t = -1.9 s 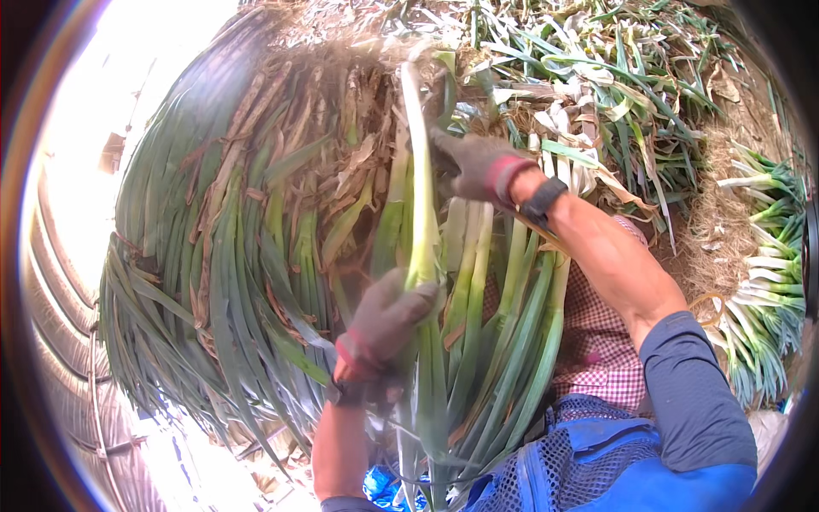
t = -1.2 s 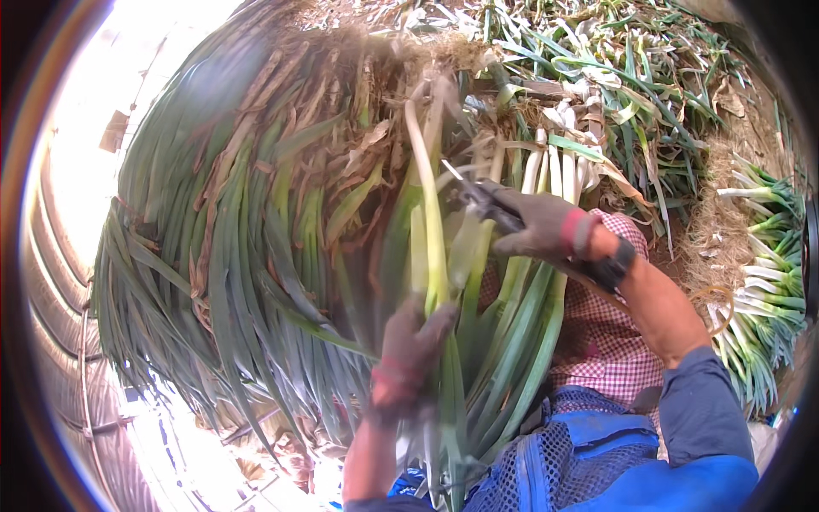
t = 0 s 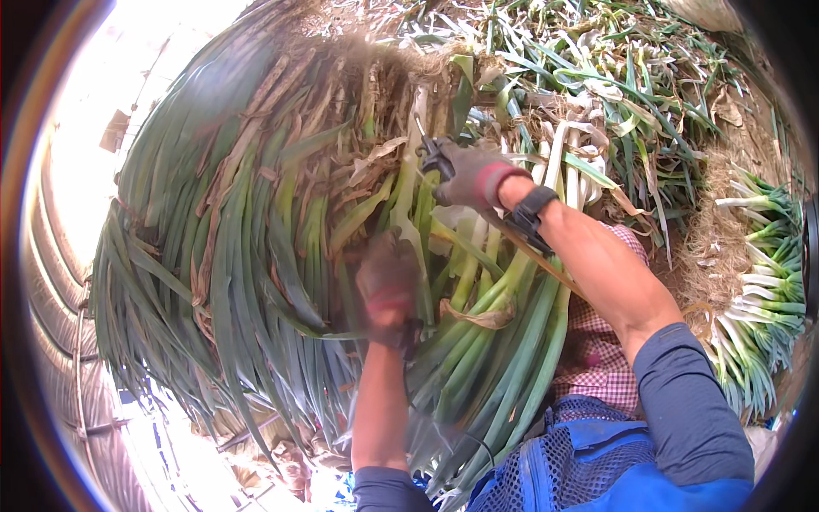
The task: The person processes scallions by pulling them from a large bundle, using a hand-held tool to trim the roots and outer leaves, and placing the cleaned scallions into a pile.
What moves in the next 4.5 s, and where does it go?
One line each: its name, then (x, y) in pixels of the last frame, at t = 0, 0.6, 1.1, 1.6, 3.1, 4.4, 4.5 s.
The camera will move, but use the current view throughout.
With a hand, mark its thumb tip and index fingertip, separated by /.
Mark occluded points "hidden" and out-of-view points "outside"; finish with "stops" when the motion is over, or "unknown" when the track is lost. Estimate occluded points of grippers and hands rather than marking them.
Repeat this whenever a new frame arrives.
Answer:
air gun with hose: (435, 157) (431, 154) (457, 170) (508, 263) (513, 233) (533, 261) (530, 261)
thick scallion: (402, 211) (397, 189) (405, 197) (413, 212) (495, 212) (464, 212) (462, 214)
left hand: (403, 240)/(395, 232) (404, 218)/(384, 196) (412, 219)/(381, 213) (420, 241)/(407, 239) (521, 209)/(515, 208) (456, 243)/(454, 243) (456, 244)/(453, 243)
right hand: (442, 194)/(447, 152) (430, 186)/(440, 150) (460, 209)/(457, 160) (534, 318)/(513, 238) (523, 285)/(522, 226) (543, 306)/(539, 237) (541, 309)/(535, 238)

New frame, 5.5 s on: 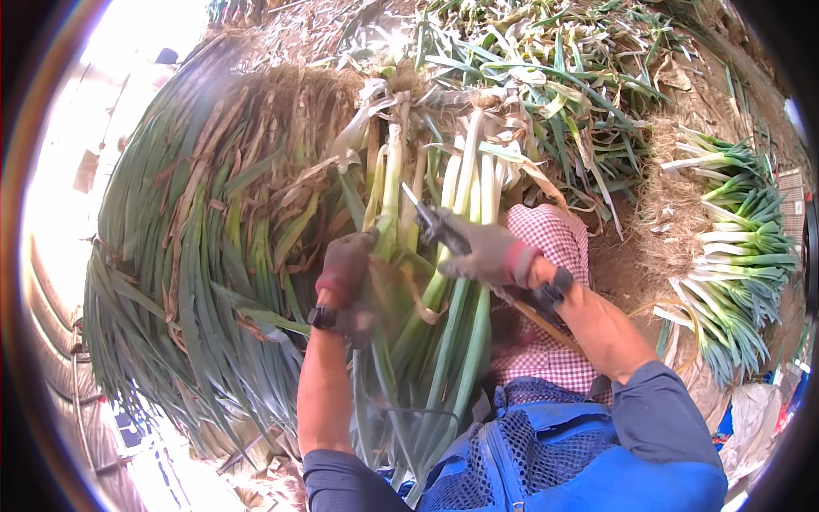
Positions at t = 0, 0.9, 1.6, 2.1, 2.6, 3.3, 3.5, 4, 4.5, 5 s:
air gun with hose: (436, 225) (426, 222) (409, 137) (466, 226) (465, 250) (411, 223) (401, 215) (404, 221) (392, 227) (379, 152)
thick scallion: (386, 228) (370, 237) (383, 220) (388, 232) (430, 261) (452, 267) stops
thin scallion: hidden hidden hidden hidden hidden (332, 199) (332, 199) (361, 195) stops
left hand: (372, 229)/(376, 241) (323, 244)/(320, 243) (391, 253)/(368, 230) (399, 254)/(381, 227) (439, 303)/(418, 270) (375, 236)/(379, 231) (389, 244)/(385, 239) (387, 220)/(369, 220) (317, 162)/(327, 163) (342, 218)/(347, 209)
right hand: (443, 274)/(445, 211) (434, 266)/(435, 210) (406, 167)/(410, 139) (482, 275)/(466, 209) (484, 292)/(472, 219) (431, 266)/(430, 221) (414, 255)/(412, 217) (418, 257)/(415, 213) (412, 257)/(403, 211) (397, 168)/(396, 146)

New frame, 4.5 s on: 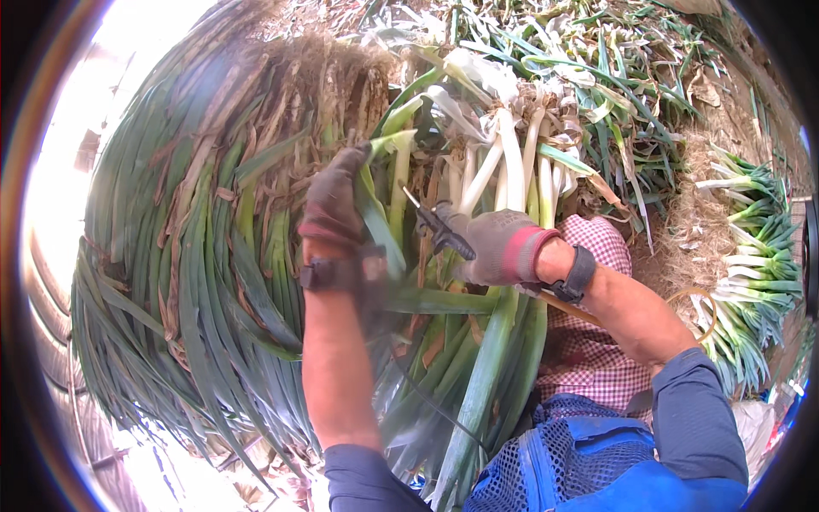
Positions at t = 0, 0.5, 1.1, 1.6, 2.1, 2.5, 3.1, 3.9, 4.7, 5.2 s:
air gun with hose: (442, 232) (422, 142) (449, 175) (454, 214) (498, 118) (507, 235) (532, 271) (534, 277) (642, 246) hidden
thin scallion: (398, 192) (397, 194) (405, 209) (396, 244) (411, 251) (412, 251) (424, 209) stops
bunch of scallions: hidden hidden hidden hidden hidden hidden hidden hidden (500, 281) (511, 260)
left hand: (352, 148)/(364, 149) (375, 214)/(380, 204) (403, 241)/(393, 226) (391, 285)/(387, 267) (393, 311)/(393, 289) (407, 298)/(404, 285) (415, 240)/(410, 254) (353, 220)/(360, 225) (475, 271)/(448, 252) (515, 248)/(494, 246)
right hand: (465, 269)/(454, 214) (444, 161)/(441, 136) (456, 199)/(458, 179) (453, 244)/(463, 210) (497, 148)/(495, 105) (528, 284)/(507, 221) (545, 323)/(532, 251) (550, 331)/(539, 254) (629, 274)/(652, 230) (559, 229)/(570, 210)

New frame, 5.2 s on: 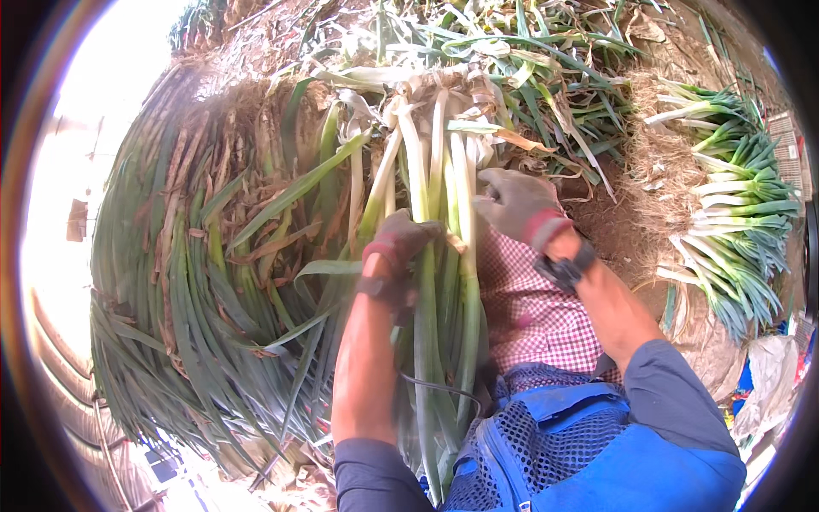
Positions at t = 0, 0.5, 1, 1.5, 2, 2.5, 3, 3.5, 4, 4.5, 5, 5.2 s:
bunch of scallions: (435, 237) (433, 242) (410, 287) (417, 305) (434, 266) (349, 297) (330, 331) (312, 350) (309, 361) (355, 336) (364, 333) (365, 337)
left hand: (444, 226)/(429, 228) (431, 248)/(434, 231) (394, 320)/(400, 273) (429, 370)/(423, 307) (393, 228)/(396, 228) (385, 322)/(352, 266) (359, 365)/(342, 317) (353, 406)/(316, 362) (341, 400)/(324, 350) (388, 359)/(379, 333) (397, 363)/(377, 318) (403, 358)/(362, 305)
right hand: (479, 197)/(492, 177) (433, 203)/(453, 189) (428, 254)/(401, 244) (431, 238)/(414, 231) (455, 230)/(437, 228) (321, 331)/(329, 288) (341, 379)/(337, 345) (404, 212)/(407, 207) (360, 349)/(306, 265) (328, 52)/(342, 43) (424, 323)/(406, 304) (385, 340)/(377, 333)

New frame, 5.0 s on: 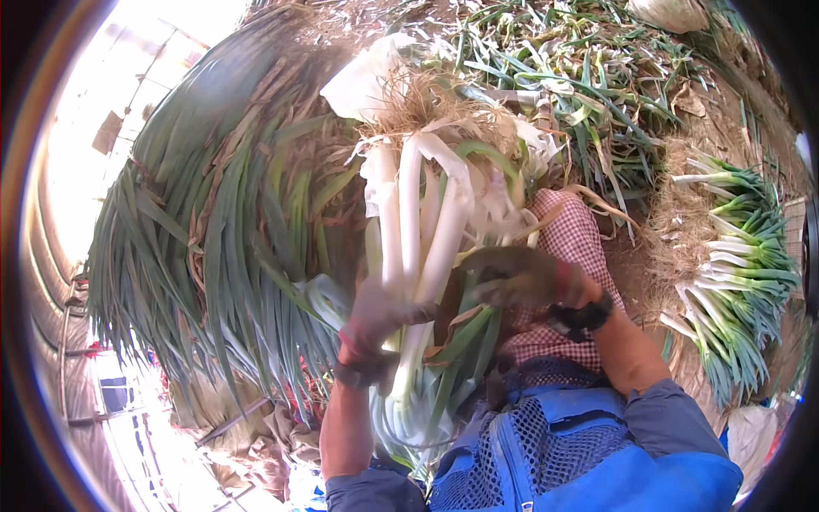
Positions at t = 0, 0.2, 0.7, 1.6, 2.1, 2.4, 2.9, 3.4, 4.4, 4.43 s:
bunch of scallions: (409, 279) (414, 279) (406, 285) (439, 306) (481, 327) (483, 331) (489, 323) (478, 317) stops
clump of peeled scallion skins: hidden hidden hidden (409, 244) (516, 243) (503, 243) (521, 164) (569, 105) hidden hidden
left hand: (432, 316)/(422, 272) (440, 311)/(413, 254) (429, 320)/(397, 286) (462, 330)/(421, 298) (478, 337)/(467, 310) (480, 335)/(472, 310) (483, 340)/(470, 311) (480, 339)/(471, 307) (484, 337)/(479, 292) (482, 335)/(480, 291)
right hand: (475, 276)/(460, 259) (437, 281)/(423, 282) (458, 313)/(457, 276) (514, 93)/(509, 92) (546, 166)/(541, 156) (504, 227)/(496, 212) (547, 139)/(542, 132) (558, 50)/(549, 49) (457, 226)/(460, 231) (456, 221)/(458, 227)

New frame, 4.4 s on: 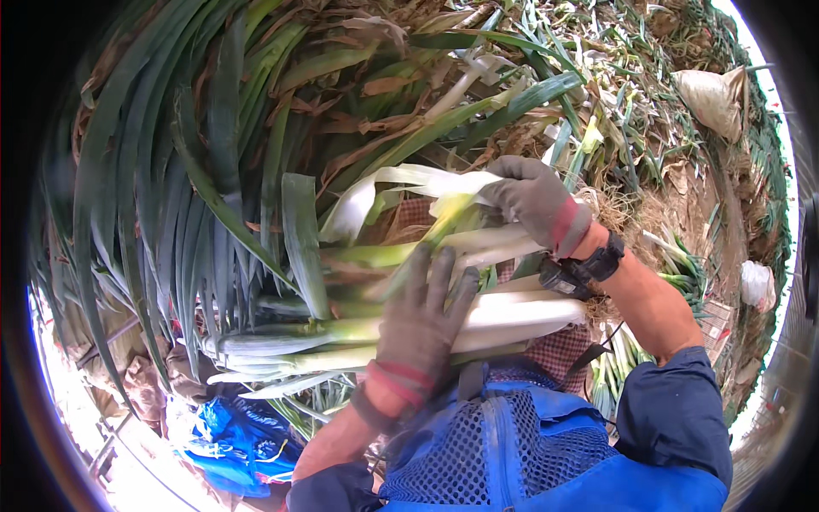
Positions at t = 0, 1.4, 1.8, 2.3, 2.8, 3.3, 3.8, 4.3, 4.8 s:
bunch of scallions: (448, 301) (463, 277) (463, 274) (452, 262) (443, 233) (393, 233) (390, 237) (388, 233) (391, 241)
loose green scallion leaf: hidden (532, 330) (532, 330) (532, 330) (532, 330) (532, 330) (547, 332) (673, 133) hidden
left hand: (448, 321)/(469, 274) (472, 314)/(487, 262) (475, 309)/(475, 256) (460, 300)/(468, 244) (453, 266)/(456, 198) (422, 261)/(378, 194) (421, 264)/(381, 194) (421, 264)/(383, 194) (422, 270)/(386, 199)
right hand: (476, 179)/(472, 186) (540, 210)/(561, 192) (661, 85)/(664, 81) (525, 202)/(541, 207) (538, 105)/(552, 111) (526, 201)/(530, 142) (514, 272)/(515, 236) (713, 89)/(719, 80) (646, 106)/(655, 96)

